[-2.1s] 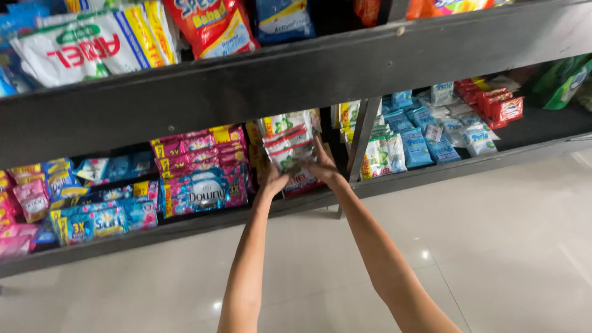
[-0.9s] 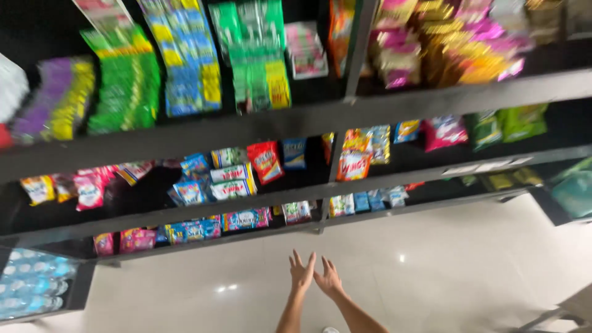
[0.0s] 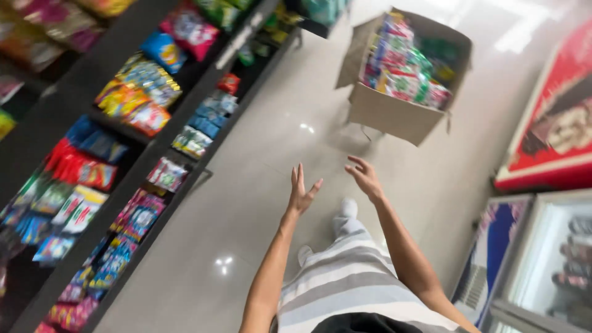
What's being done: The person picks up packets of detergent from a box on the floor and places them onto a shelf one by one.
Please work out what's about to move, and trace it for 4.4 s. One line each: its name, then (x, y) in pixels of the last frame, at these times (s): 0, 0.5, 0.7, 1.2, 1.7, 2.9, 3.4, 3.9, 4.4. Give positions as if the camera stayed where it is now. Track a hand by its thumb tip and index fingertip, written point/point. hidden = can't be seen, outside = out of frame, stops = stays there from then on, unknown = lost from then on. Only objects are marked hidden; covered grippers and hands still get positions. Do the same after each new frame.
bundle of blue-edged Ariel packets: (396, 39) (396, 39) (396, 39) (396, 39) (396, 39) (417, 40) (430, 31) (389, 57) (357, 86)
left hand: (322, 182)/(298, 163) (426, 136)/(406, 112) (444, 120)/(422, 99) (440, 85)/(419, 72) (400, 59)/(383, 50) (415, 43)/(403, 45) (434, 29)/(411, 33) (393, 59)/(366, 71) (361, 86)/(341, 87)
right hand: (346, 168)/(348, 159) (463, 131)/(465, 126) (485, 119)/(487, 115) (470, 85)/(470, 84) (435, 53)/(434, 53) (424, 42)/(423, 45) (433, 37)/(423, 44) (397, 57)/(386, 56) (368, 70)/(364, 79)

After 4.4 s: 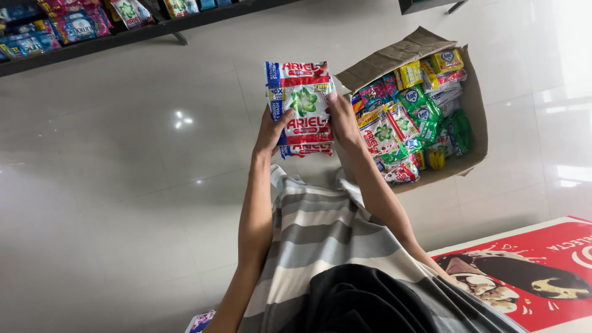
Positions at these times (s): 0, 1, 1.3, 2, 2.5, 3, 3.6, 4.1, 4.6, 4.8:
bundle of blue-edged Ariel packets: (302, 105) (370, 102) (419, 119) (471, 138) (448, 137) (446, 137) (446, 137) hidden hidden hidden
left hand: (291, 111)/(286, 91) (359, 109)/(353, 85) (408, 98)/(397, 97) (380, 133)/(378, 124) (373, 136)/(370, 127) (334, 123)/(315, 100) (162, 171)/(122, 168) (29, 175)/outside outside outside
right hand: (337, 98)/(332, 102) (417, 100)/(396, 83) (428, 120)/(442, 106) (473, 137)/(486, 135) (431, 151)/(449, 144) (386, 127)/(400, 103) (229, 119)/(218, 94) (78, 112)/(56, 90) outside outside

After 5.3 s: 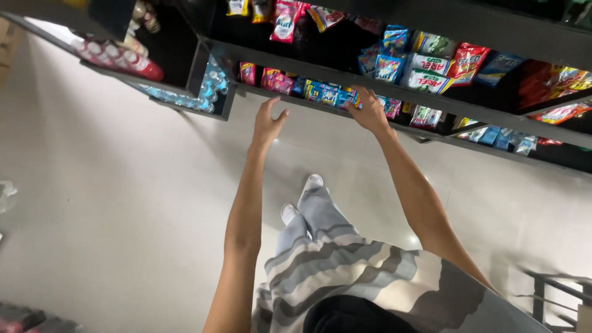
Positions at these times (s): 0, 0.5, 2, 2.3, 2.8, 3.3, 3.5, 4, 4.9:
red cloth: hidden outside outside outside (311, 5) (300, 22) (297, 36) (431, 49) outside
yellow-edged Ariel packet: (325, 17) (325, 17) (273, 26) (263, 41) (275, 34) (277, 17) (281, 19) (356, 36) outside
left hand: (287, 110)/(278, 97) (314, 45)/(310, 39) (267, 23)/(264, 12) (258, 42)/(252, 35) (268, 31)/(264, 24) (268, 16)/(265, 7) (272, 16)/(270, 8) (347, 27)/(350, 15) outside
right hand: (346, 102)/(354, 83) (344, 41)/(350, 33) outside outside (315, 18)/outside (307, 30)/(300, 18) (298, 45)/(296, 32) (413, 75)/(425, 56) outside

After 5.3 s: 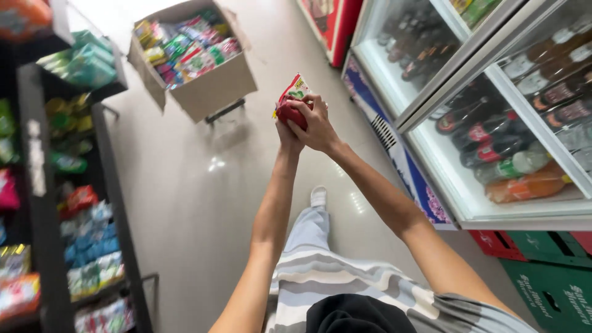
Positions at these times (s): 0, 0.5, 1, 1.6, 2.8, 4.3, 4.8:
red cloth: (293, 114) (318, 7) outside outside (187, 4) (168, 10) (200, 17)
yellow-edged Ariel packet: (294, 93) (317, 8) outside outside (190, 25) (157, 37) (157, 37)
left hand: (276, 102)/(304, 94) (297, 15)/(321, 9) outside outside (183, 24)/(183, 24) (188, 77)/(180, 84) (210, 75)/(205, 79)
right hand: (289, 124)/(290, 102) (314, 17)/outside outside outside outside/(183, 11) (166, 7)/(163, 11) (198, 11)/(193, 22)

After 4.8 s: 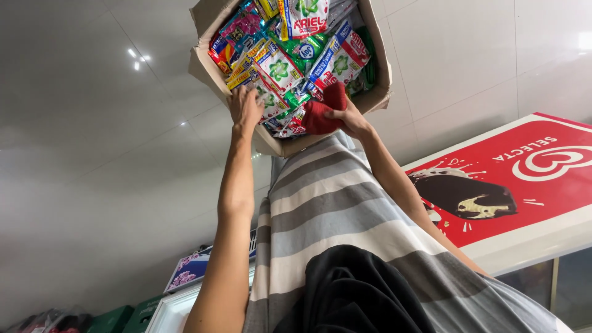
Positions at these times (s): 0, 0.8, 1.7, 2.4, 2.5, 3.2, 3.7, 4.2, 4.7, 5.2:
red cloth: (325, 109) (287, 58) (271, 97) (278, 99) (266, 114) (322, 74) (366, 29) (355, 70) (297, 54) (246, 100)
yellow-edged Ariel packet: (265, 98) (274, 90) (260, 67) (257, 99) (243, 99) (279, 85) (302, 11) stops
yellow-edged Ariel packet: hidden (252, 101) (252, 101) (252, 101) (252, 101) (252, 101) (252, 101) (268, 105) (278, 41) (226, 112)
left hand: (262, 103)/(255, 94) (252, 96)/(274, 73) (258, 75)/(253, 54) (230, 107)/(260, 85) (216, 111)/(262, 91) (265, 95)/(267, 81) (265, 69)/(250, 50) (268, 100)/(259, 84) (272, 70)/(284, 42) (191, 120)/(228, 88)
right hand: (327, 112)/(327, 88) (280, 89)/(291, 49) (266, 120)/(272, 81) (271, 120)/(290, 76) (257, 144)/(270, 94) (302, 93)/(307, 66) (352, 43)/(368, 14) (343, 86)/(354, 57) (285, 85)/(300, 33) (233, 126)/(245, 77)

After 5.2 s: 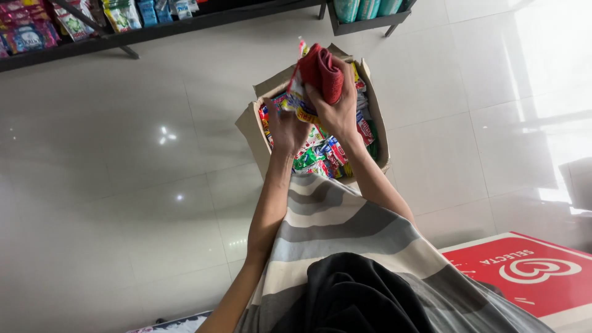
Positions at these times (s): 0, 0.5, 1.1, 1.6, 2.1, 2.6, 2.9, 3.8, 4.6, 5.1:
red cloth: (321, 73) (294, 97) (318, 58) (313, 103) (310, 123) (348, 65) (345, 114) (349, 125) (329, 114) (338, 116)
yellow-edged Ariel packet: (300, 88) (291, 119) (296, 104) (299, 83) (292, 95) (302, 97) (322, 100) (328, 90) (328, 90) hidden
yellow-edged Ariel packet: (276, 145) (276, 145) (276, 145) (276, 145) (276, 145) (276, 145) (276, 145) (300, 126) (308, 103) (325, 81)
left hand: (267, 98)/(299, 83) (274, 109)/(293, 93) (277, 116)/(289, 94) (283, 92)/(302, 86) (263, 108)/(287, 86) (271, 105)/(289, 83) (324, 106)/(324, 93) (298, 107)/(295, 114) (301, 93)/(307, 90) (287, 128)/(291, 114)
right hand: (306, 89)/(325, 59) (288, 117)/(299, 85) (311, 72)/(325, 47) (307, 120)/(314, 94) (308, 139)/(311, 106) (340, 81)/(347, 51) (336, 137)/(343, 100) (350, 141)/(332, 116) (325, 116)/(332, 104) (330, 114)/(343, 111)

